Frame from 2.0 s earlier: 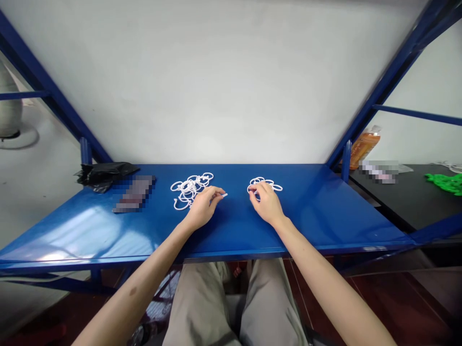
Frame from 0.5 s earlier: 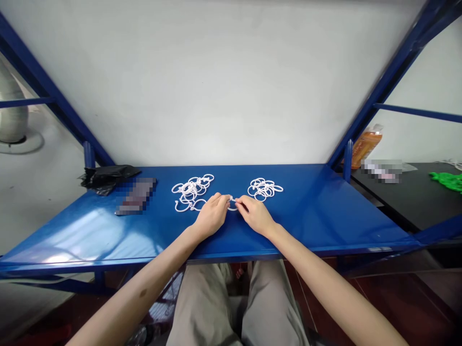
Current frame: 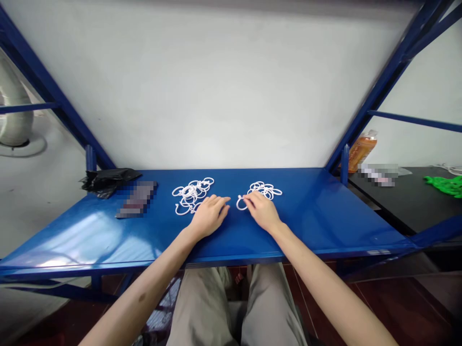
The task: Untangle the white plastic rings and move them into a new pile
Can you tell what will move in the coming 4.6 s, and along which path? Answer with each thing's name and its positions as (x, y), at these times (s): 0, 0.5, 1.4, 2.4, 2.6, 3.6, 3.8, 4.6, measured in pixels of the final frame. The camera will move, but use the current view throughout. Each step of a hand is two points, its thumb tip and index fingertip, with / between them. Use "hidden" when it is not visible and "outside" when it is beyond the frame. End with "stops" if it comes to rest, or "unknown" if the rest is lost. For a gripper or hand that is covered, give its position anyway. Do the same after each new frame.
white plastic ring: (243, 203) (272, 197) (265, 205) stops
white plastic ring: (202, 207) (204, 206) (223, 205) (229, 211) (229, 210) (276, 197) stops
white plastic ring: hidden hidden hidden hidden hidden (215, 193) (219, 196) (229, 198)
left hand: (226, 205)/(230, 200) (207, 202)/(212, 200) (218, 200)/(220, 201) (224, 210)/(225, 216) (226, 208)/(228, 213) (214, 199)/(216, 200) (218, 202)/(220, 203) (227, 205)/(226, 203)
right hand: (247, 198)/(243, 199) (271, 194)/(269, 194) (231, 209)/(226, 204) (230, 210)/(233, 216) (231, 208)/(231, 212) (272, 193)/(271, 195) (272, 193)/(271, 195) (234, 200)/(233, 196)

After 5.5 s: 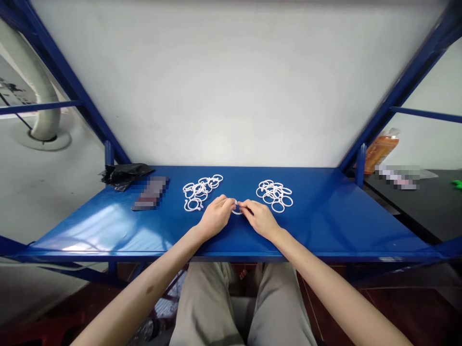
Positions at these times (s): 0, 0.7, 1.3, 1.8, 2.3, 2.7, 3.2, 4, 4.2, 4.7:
white plastic ring: (237, 209) (291, 193) hidden hidden hidden hidden hidden hidden hidden hidden
white plastic ring: hidden hidden (221, 188) (231, 197) (233, 194) (232, 195) (232, 199) (283, 193) hidden hidden
left hand: (234, 205)/(236, 207) (210, 187)/(209, 186) (218, 179)/(214, 177) (223, 180)/(218, 180) (220, 187)/(221, 182) (230, 191)/(232, 191) (229, 195)/(231, 198) (211, 194)/(215, 189) (210, 193)/(215, 186) (209, 190)/(213, 188)
right hand: (240, 208)/(237, 209) (290, 189)/(288, 190) (279, 188)/(276, 188) (226, 198)/(229, 190) (236, 197)/(235, 199) (238, 192)/(236, 191) (235, 199)/(231, 201) (280, 189)/(277, 190) stops

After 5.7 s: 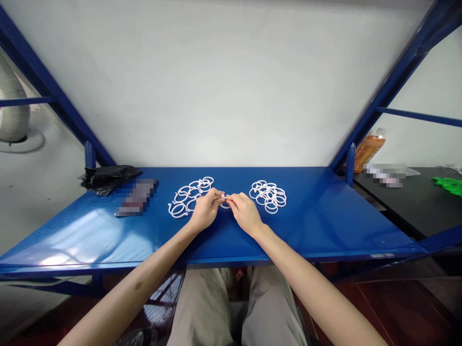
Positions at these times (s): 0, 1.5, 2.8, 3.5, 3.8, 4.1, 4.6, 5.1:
white plastic ring: (225, 202) (262, 191) hidden hidden hidden hidden hidden hidden
white plastic ring: hidden (202, 191) (228, 205) (270, 187) hidden hidden hidden hidden
white plastic ring: hidden hidden (194, 205) (206, 201) (207, 203) (211, 202) (219, 197) (231, 201)
left hand: (224, 197)/(223, 197) (201, 188)/(205, 186) (230, 201)/(225, 201) (207, 198)/(208, 194) (206, 198)/(207, 198) (207, 195)/(206, 198) (215, 192)/(214, 193) (223, 197)/(230, 197)
right hand: (228, 200)/(224, 203) (260, 188)/(256, 187) (233, 204)/(228, 202) (269, 184)/(266, 183) (274, 190)/(272, 190) (276, 190)/(273, 187) (243, 203)/(237, 196) (235, 206)/(236, 206)

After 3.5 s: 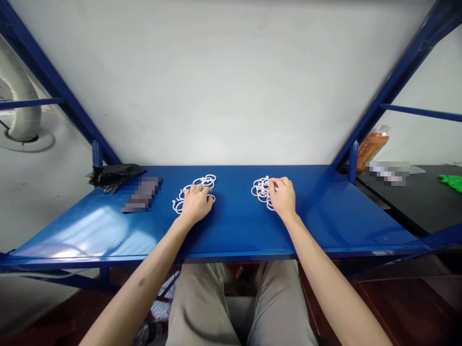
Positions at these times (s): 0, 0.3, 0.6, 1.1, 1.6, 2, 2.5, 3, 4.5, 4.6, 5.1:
white plastic ring: (209, 199) (209, 200) (214, 199) (221, 195) (234, 198) (234, 201) (235, 207) (258, 188) hidden hidden hidden
left hand: (210, 195)/(211, 191) (209, 195)/(210, 196) (210, 192)/(209, 196) (217, 190)/(217, 190) (226, 194)/(232, 194) (231, 200)/(235, 201) (232, 206)/(236, 212) (217, 194)/(225, 184) (226, 193)/(225, 187) (227, 194)/(227, 198) (226, 199)/(229, 205)
right hand: (271, 182)/(268, 181) (276, 188)/(274, 188) (278, 187)/(275, 185) (245, 200)/(239, 193) (237, 203)/(238, 203) (236, 205)/(238, 206) (237, 208)/(239, 212) (256, 189)/(254, 191) (235, 199)/(229, 192) (237, 198)/(231, 191) (234, 204)/(230, 207)

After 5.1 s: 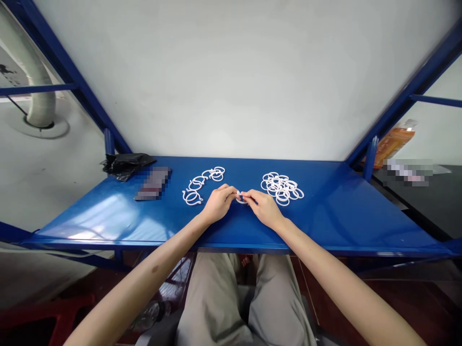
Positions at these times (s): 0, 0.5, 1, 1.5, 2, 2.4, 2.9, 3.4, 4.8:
white plastic ring: (241, 197) (277, 179) hidden hidden hidden hidden hidden hidden hidden
white plastic ring: hidden hidden (220, 182) (234, 180) (243, 192) (240, 192) (241, 198) (249, 187) hidden
white plastic ring: hidden hidden hidden hidden hidden (219, 179) (219, 179) (219, 179) (241, 186)
left hand: (235, 191)/(239, 198) (219, 184)/(221, 180) (221, 186)/(222, 187) (234, 186)/(236, 189) (240, 190)/(239, 183) (238, 189)/(239, 188) (237, 196)/(243, 192) (238, 191)/(239, 182) (239, 185)/(240, 184)
right hand: (244, 197)/(240, 200) (276, 175)/(271, 172) (281, 182)/(277, 181) (268, 184)/(264, 183) (248, 190)/(247, 189) (245, 194)/(246, 191) (245, 197)/(244, 202) (253, 188)/(253, 189) (244, 190)/(240, 187)

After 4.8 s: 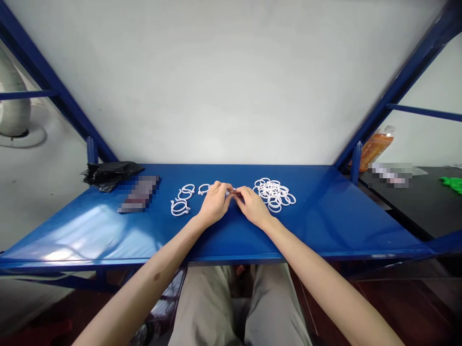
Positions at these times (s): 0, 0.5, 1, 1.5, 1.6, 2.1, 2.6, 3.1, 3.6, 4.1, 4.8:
white plastic ring: (232, 193) (236, 192) (239, 195) (242, 197) (241, 197) (243, 194) (272, 185) hidden hidden hidden hidden
white plastic ring: (204, 188) (204, 188) (204, 188) (204, 188) (204, 188) hidden hidden hidden (214, 193) (215, 189) (242, 194)
left hand: (231, 193)/(232, 191) (230, 191)/(231, 192) (230, 192)/(235, 193) (232, 196)/(235, 196) (232, 197)/(235, 198) (223, 191)/(225, 186) (221, 192)/(216, 192) (219, 196)/(217, 192) (217, 195)/(219, 195) (216, 190)/(220, 184) (235, 198)/(237, 198)
right hand: (236, 197)/(232, 195) (237, 196)/(234, 192) (234, 200)/(233, 189) (236, 200)/(234, 193) (236, 201)/(234, 194) (238, 197)/(237, 187) (269, 183)/(270, 178) (267, 185)/(267, 184) (271, 182)/(269, 183) (265, 183)/(263, 184) (242, 196)/(240, 189)

